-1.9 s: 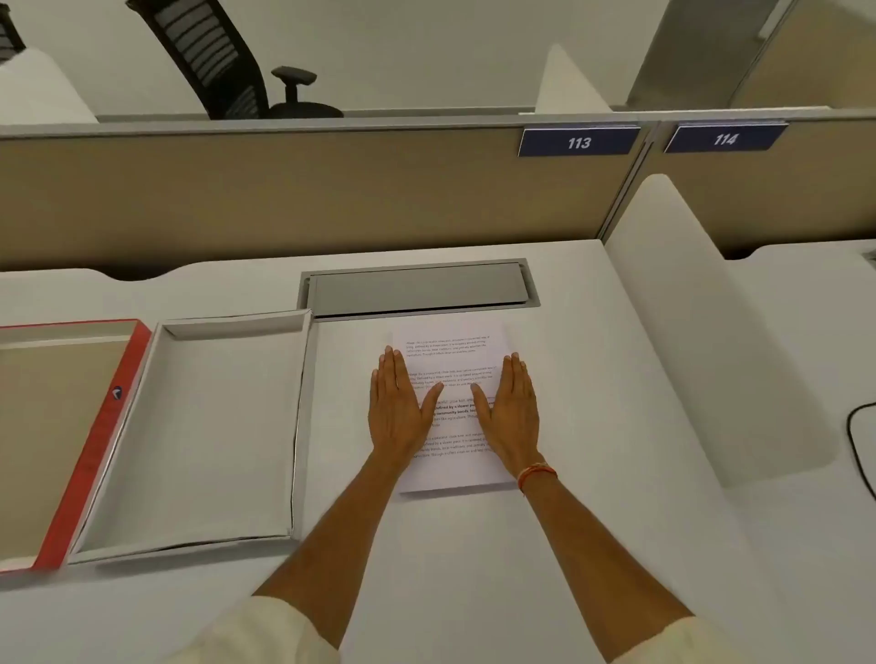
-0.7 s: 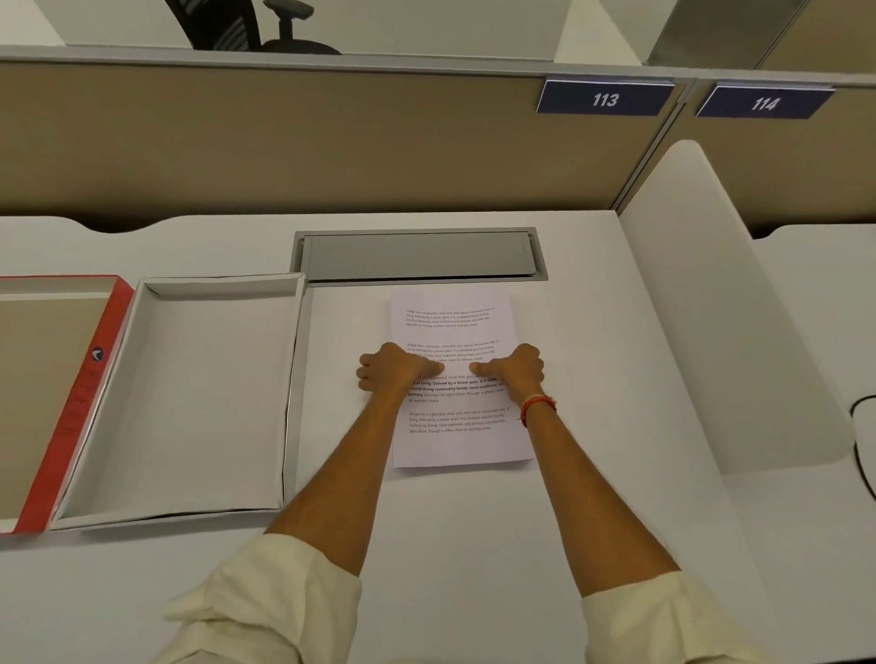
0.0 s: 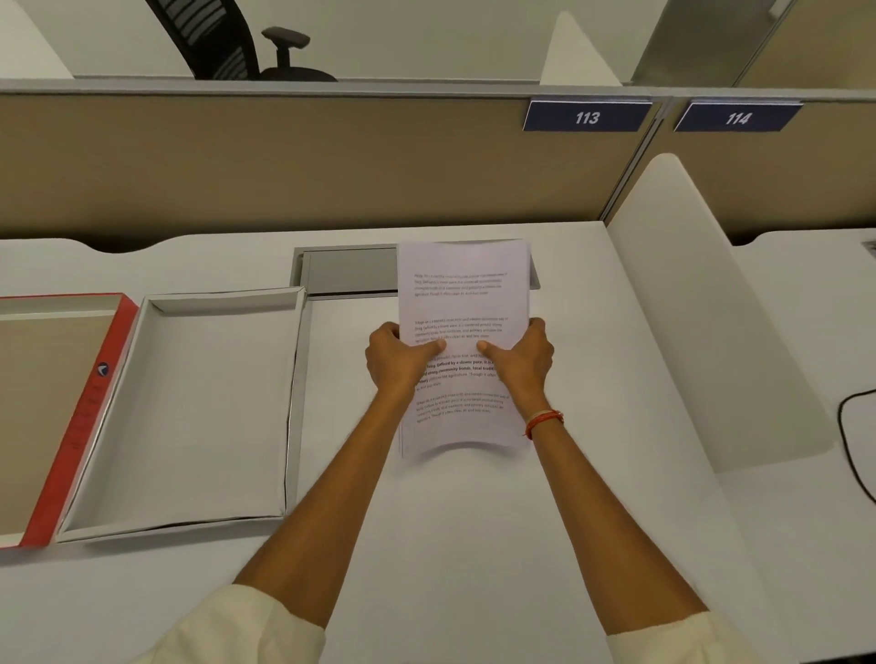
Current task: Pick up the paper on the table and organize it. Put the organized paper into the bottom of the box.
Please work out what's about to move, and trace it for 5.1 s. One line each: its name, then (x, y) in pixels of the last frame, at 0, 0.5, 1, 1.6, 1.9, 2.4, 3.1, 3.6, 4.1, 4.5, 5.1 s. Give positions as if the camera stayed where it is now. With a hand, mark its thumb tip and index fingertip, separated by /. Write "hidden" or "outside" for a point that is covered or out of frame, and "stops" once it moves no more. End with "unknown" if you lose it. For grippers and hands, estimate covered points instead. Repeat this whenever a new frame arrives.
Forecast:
stack of printed white paper: (463, 350) (471, 339) (470, 348) (467, 346) (466, 331) (455, 354) (394, 378) (276, 391) (179, 399) (177, 400) (188, 400)
left hand: (444, 339)/(415, 338) (444, 334)/(414, 330) (442, 342)/(408, 326) (438, 347)/(403, 322) (440, 332)/(408, 317) (429, 341)/(403, 336) (371, 364)/(346, 357) (251, 375)/(228, 370) (163, 389)/(148, 378) (160, 390)/(150, 378) (169, 391)/(158, 382)
right hand: (480, 341)/(518, 330) (487, 333)/(533, 317) (487, 344)/(533, 320) (487, 348)/(536, 327) (487, 327)/(527, 316) (474, 341)/(515, 329) (415, 358)/(456, 344) (304, 370)/(347, 354) (213, 379)/(259, 360) (222, 382)/(248, 368) (242, 381)/(256, 377)

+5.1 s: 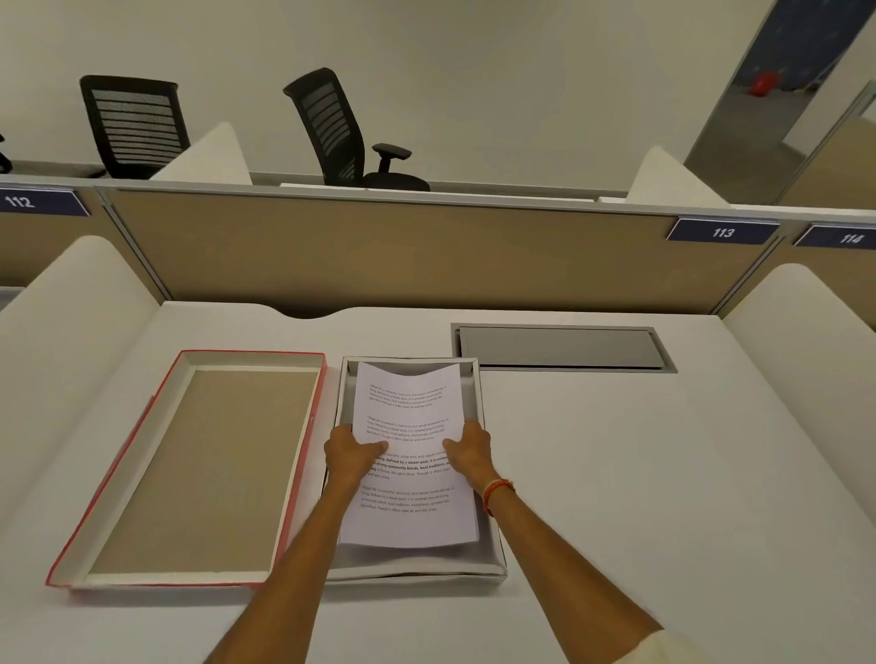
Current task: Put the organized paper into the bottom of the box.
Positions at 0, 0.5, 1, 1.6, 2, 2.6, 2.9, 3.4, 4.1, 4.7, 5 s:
left hand: (387, 444)/(371, 435) (389, 445)/(371, 436) (390, 448)/(370, 435) (393, 447)/(365, 437) (390, 447)/(362, 440) (406, 439)/(377, 431) (435, 494)/(426, 496) (428, 503)/(419, 496) (426, 506)/(413, 500) (427, 510)/(417, 505) (429, 509)/(420, 504)
right hand: (447, 439)/(454, 437) (455, 442)/(459, 439) (449, 450)/(459, 436) (447, 460)/(463, 435) (448, 464)/(463, 441) (449, 437)/(464, 420) (442, 396)/(449, 375) (436, 378)/(427, 361) (426, 368)/(414, 375) stops

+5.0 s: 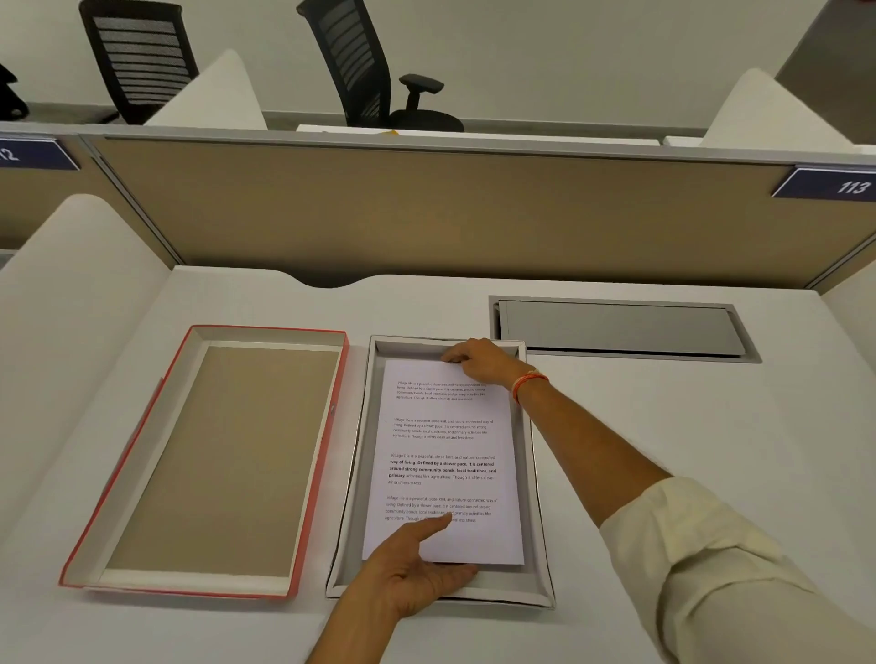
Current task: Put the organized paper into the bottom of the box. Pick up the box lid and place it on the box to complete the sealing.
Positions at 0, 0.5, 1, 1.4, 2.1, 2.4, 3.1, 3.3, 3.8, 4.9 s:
red box lid: (229, 455) (229, 455) (229, 455) (233, 456) (212, 449) (213, 459) (222, 444) (237, 451) (425, 445) (444, 454)
left hand: (465, 533)/(454, 520) (335, 472)/(342, 468) (124, 499)/(97, 478) (116, 513)/(106, 499) (39, 492)/(50, 461) (94, 498)/(87, 479) (76, 423)/(112, 405) (200, 434)/(245, 433) (325, 420)/(340, 403) (357, 429)/(358, 417)
right hand: (463, 361)/(447, 364) (429, 375)/(418, 357) (304, 490)/(319, 456) (294, 514)/(302, 473) (131, 458)/(173, 431) (123, 409)/(138, 406) (211, 389)/(218, 382) (282, 393)/(272, 382) (531, 418)/(531, 402) (535, 449)/(541, 433)

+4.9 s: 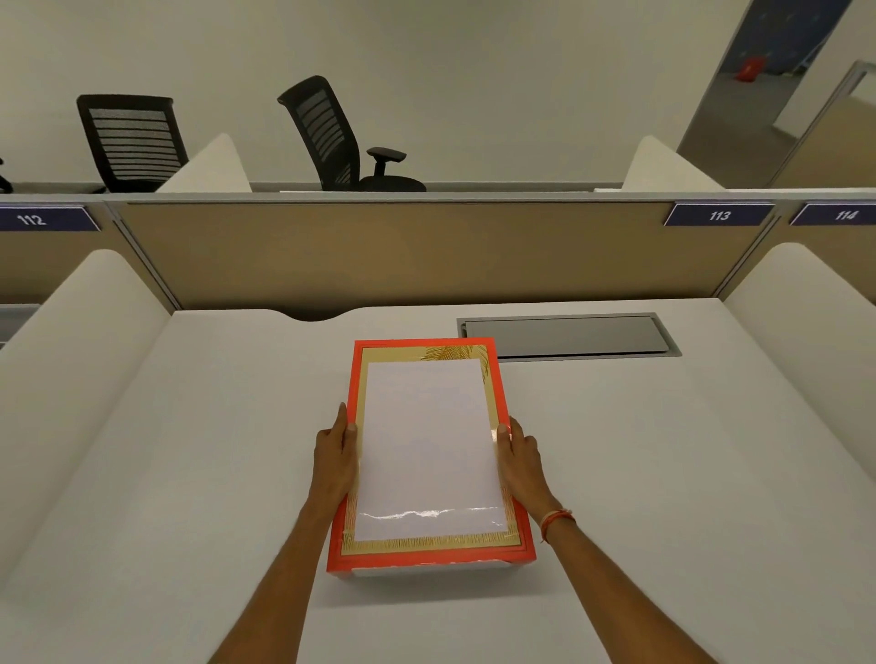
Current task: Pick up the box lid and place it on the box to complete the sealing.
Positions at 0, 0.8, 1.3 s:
left hand: (352, 423)/(351, 417) (406, 422)/(385, 389) (412, 440)/(393, 407)
right hand: (501, 426)/(506, 417) (459, 429)/(477, 396) (452, 441)/(471, 406)

